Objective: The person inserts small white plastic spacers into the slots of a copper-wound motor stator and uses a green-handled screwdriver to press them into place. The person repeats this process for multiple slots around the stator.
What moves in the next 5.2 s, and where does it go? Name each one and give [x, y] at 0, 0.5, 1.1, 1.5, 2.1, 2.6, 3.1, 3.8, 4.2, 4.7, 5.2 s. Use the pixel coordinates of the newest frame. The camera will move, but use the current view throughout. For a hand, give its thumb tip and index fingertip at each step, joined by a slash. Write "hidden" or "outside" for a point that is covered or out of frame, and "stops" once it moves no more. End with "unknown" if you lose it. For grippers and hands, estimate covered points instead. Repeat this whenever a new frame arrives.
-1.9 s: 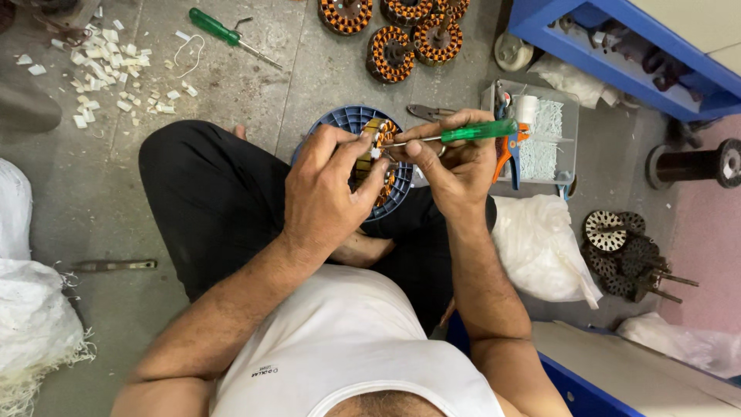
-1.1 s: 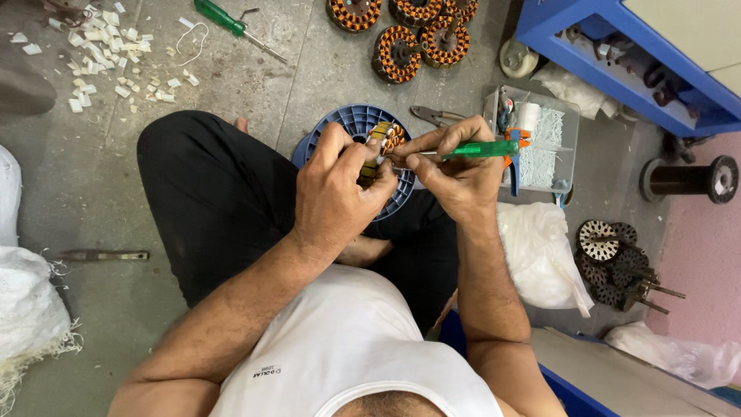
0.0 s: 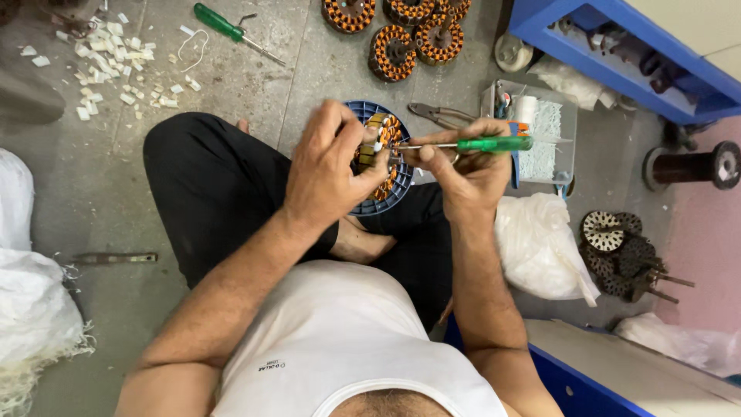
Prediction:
copper-wound motor stator: [377, 155] [379, 171] [382, 180] [381, 182] [381, 181] [381, 181] [380, 182] [381, 182] [378, 180] [384, 170] [388, 167]
green-handled screwdriver: [465, 145] [447, 181] [450, 202] [451, 205] [452, 202] [453, 195] [452, 196] [453, 195] [459, 208] [433, 180] [439, 173]
small white plastic spacer: [377, 146] [383, 160] [386, 169] [386, 171] [387, 171] [387, 170] [387, 172] hidden hidden [392, 167] [396, 165]
left hand: [383, 153]/[368, 136] [380, 199]/[387, 158] [386, 206]/[390, 171] [386, 210]/[392, 173] [391, 208]/[393, 174] [390, 209]/[392, 174] [393, 208]/[394, 174] [396, 209]/[394, 173] [389, 208]/[388, 177] [391, 206]/[395, 138] [385, 220]/[404, 135]
right hand: [427, 148]/[465, 131] [411, 175]/[448, 168] [417, 188]/[455, 191] [415, 192]/[455, 194] [417, 190]/[456, 191] [417, 185]/[456, 182] [416, 187]/[457, 185] [417, 184]/[456, 184] [425, 195]/[459, 195] [395, 174]/[402, 166] [396, 172]/[403, 161]

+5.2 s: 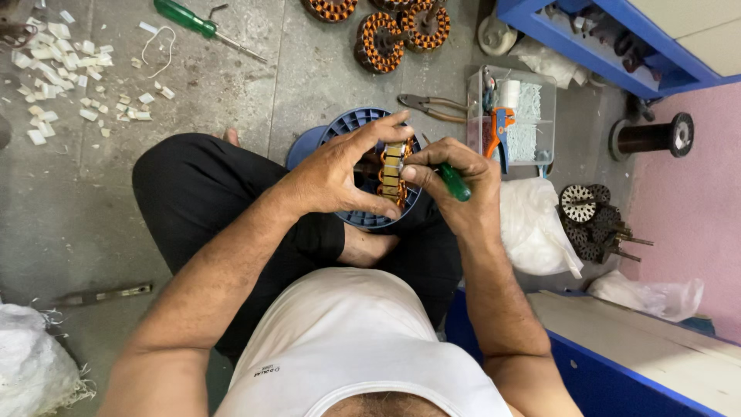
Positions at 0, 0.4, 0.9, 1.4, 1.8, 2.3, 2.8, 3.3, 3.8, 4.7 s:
copper-wound motor stator: [394, 168] [392, 171] [403, 182] [401, 177] [399, 173] [399, 175] [396, 173] [393, 168] [386, 170] [396, 168]
green-handled screwdriver: [446, 171] [440, 171] [445, 187] [441, 187] [436, 182] [435, 186] [436, 186] [431, 199] [451, 191] [451, 230]
left hand: [393, 222]/[408, 134] [393, 222]/[406, 139] [391, 203]/[426, 154] [388, 204]/[419, 157] [386, 202]/[416, 154] [388, 196]/[415, 156] [382, 196]/[411, 150] [385, 218]/[407, 136] [379, 205]/[393, 130] [388, 195]/[403, 141]
right hand: [402, 173]/[409, 162] [400, 178]/[407, 166] [410, 198]/[419, 188] [405, 195]/[410, 183] [404, 189]/[408, 179] [403, 192]/[406, 179] [402, 188]/[405, 176] [406, 190]/[414, 174] [447, 187]/[443, 176] [423, 216]/[454, 214]

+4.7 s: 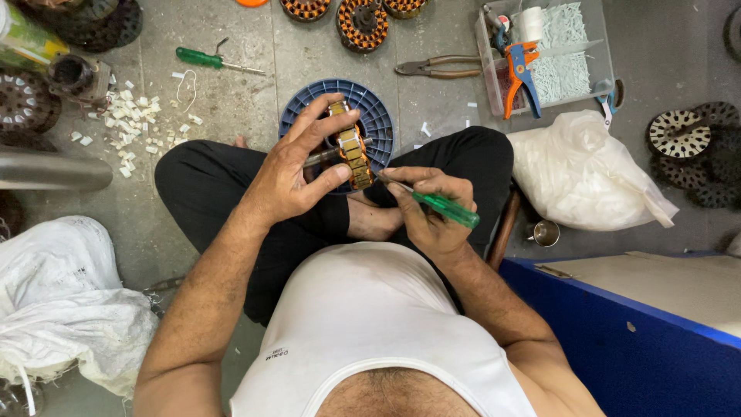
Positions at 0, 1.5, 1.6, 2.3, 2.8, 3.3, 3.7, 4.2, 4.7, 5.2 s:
copper-wound motor stator: [351, 146] [348, 148] [347, 147] [344, 148] [343, 151] [341, 151] [341, 150] [342, 148] [336, 149] [335, 148]
green-handled screwdriver: [426, 198] [421, 160] [420, 156] [415, 184] [427, 174] [399, 151] [376, 154] [406, 151] [404, 112] [402, 147]
left hand: [349, 175]/[353, 116] [342, 173]/[351, 123] [343, 171]/[350, 121] [338, 172]/[348, 124] [354, 200]/[334, 133] [356, 194]/[333, 159] [354, 193]/[332, 159] [353, 195]/[338, 165] [349, 198]/[333, 168] [347, 197]/[333, 168]
right hand: [397, 188]/[421, 180] [384, 159]/[411, 146] [385, 158]/[415, 142] [378, 170]/[394, 175] [389, 169]/[415, 159] [371, 153]/[392, 131] [358, 157]/[368, 137] [368, 152]/[393, 139] [372, 140]/[397, 101] [365, 154]/[387, 136]

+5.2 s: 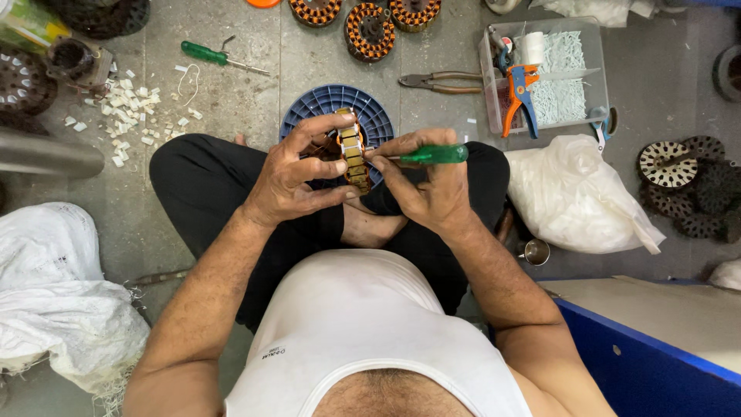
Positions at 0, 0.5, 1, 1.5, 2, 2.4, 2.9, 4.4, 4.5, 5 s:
copper-wound motor stator: [352, 152] [369, 148] [368, 146] [361, 152] [348, 136] [347, 140] [362, 136] [362, 136] [362, 136] [376, 142]
green-handled screwdriver: [417, 155] [457, 100] [444, 112] stops
small white plastic spacer: hidden hidden hidden hidden hidden hidden hidden [395, 238] [398, 230] [402, 156]
left hand: [357, 201]/[348, 171] [366, 201]/[346, 126] [363, 204]/[361, 120] [358, 211]/[357, 124] [354, 194]/[341, 105] [353, 202]/[341, 106] [308, 164]/[292, 143] [391, 249]/[387, 238] [393, 237]/[384, 230] [370, 151]/[356, 91]
right hand: [379, 160]/[405, 143] [460, 126]/[457, 106] [475, 108]/[477, 104] [471, 112]/[473, 104] [465, 118]/[465, 105] [467, 125]/[464, 112] [462, 107]/[465, 99] [404, 247]/[402, 234] [407, 236]/[402, 214] [408, 170]/[410, 152]

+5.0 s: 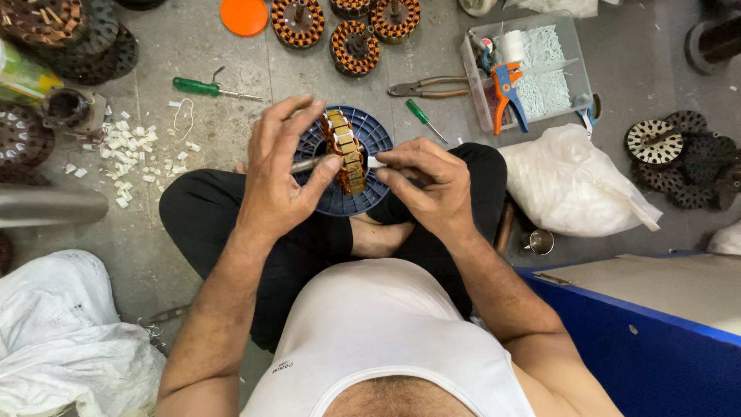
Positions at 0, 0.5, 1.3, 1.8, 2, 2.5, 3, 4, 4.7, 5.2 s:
green-handled screwdriver: [426, 120] [426, 120] [426, 120] [426, 120] [426, 120] [426, 120] [426, 120] [426, 120] [440, 102] [418, 163]
small white plastic spacer: [375, 162] [371, 155] [365, 159] [365, 160] [363, 159] [361, 161] [358, 165] hidden hidden hidden
left hand: [340, 161]/[319, 104] [345, 168]/[348, 116] [344, 171]/[349, 123] [345, 170]/[349, 125] [344, 170]/[348, 124] [339, 174]/[345, 125] [344, 176]/[347, 125] [352, 206]/[327, 113] [334, 186]/[323, 113] [335, 182]/[330, 114]
right hand: [382, 176]/[382, 157] [378, 165]/[378, 151] [372, 168]/[371, 151] [377, 165]/[374, 150] [368, 160]/[365, 153] [371, 160]/[370, 152] [363, 163]/[364, 154] [425, 133]/[430, 112] [426, 115]/[432, 92] [382, 170]/[408, 145]

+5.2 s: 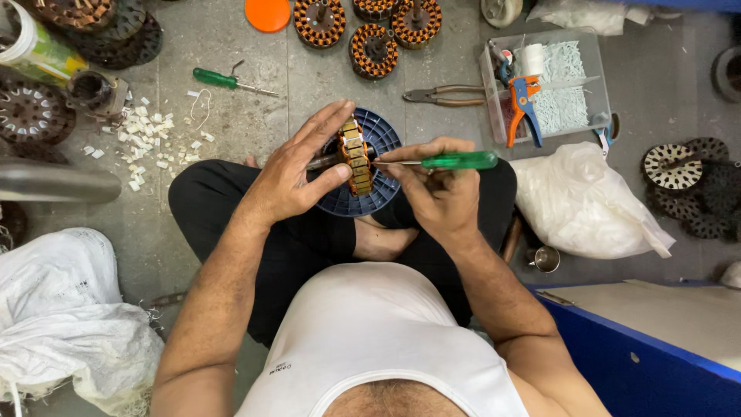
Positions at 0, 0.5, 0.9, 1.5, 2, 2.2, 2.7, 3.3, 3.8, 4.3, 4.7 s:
copper-wound motor stator: [355, 155] [353, 156] [350, 158] [348, 159] [344, 158] [346, 157] [346, 158] [344, 157] [343, 153] [367, 139] [367, 139]
green-handled screwdriver: [435, 162] [393, 168] [413, 152] [409, 174] [389, 139] [374, 137] [403, 142] [409, 109] [416, 126] [444, 115] [437, 120]
left hand: [349, 175]/[350, 108] [352, 174]/[353, 119] [346, 175]/[352, 121] [344, 173]/[349, 120] [362, 197]/[340, 157] [361, 195]/[336, 158] [360, 197]/[338, 164] [357, 197]/[337, 164] [359, 193]/[337, 161] [350, 184]/[318, 140] [323, 177]/[290, 152]
right hand: [397, 167]/[425, 145] [380, 166]/[404, 150] [386, 162]/[416, 142] [381, 169]/[405, 158] [371, 147]/[392, 114] [363, 150]/[373, 118] [372, 151]/[397, 127] [380, 137]/[406, 98] [383, 142]/[412, 113] [449, 133]/[458, 106] [439, 159]/[439, 143]

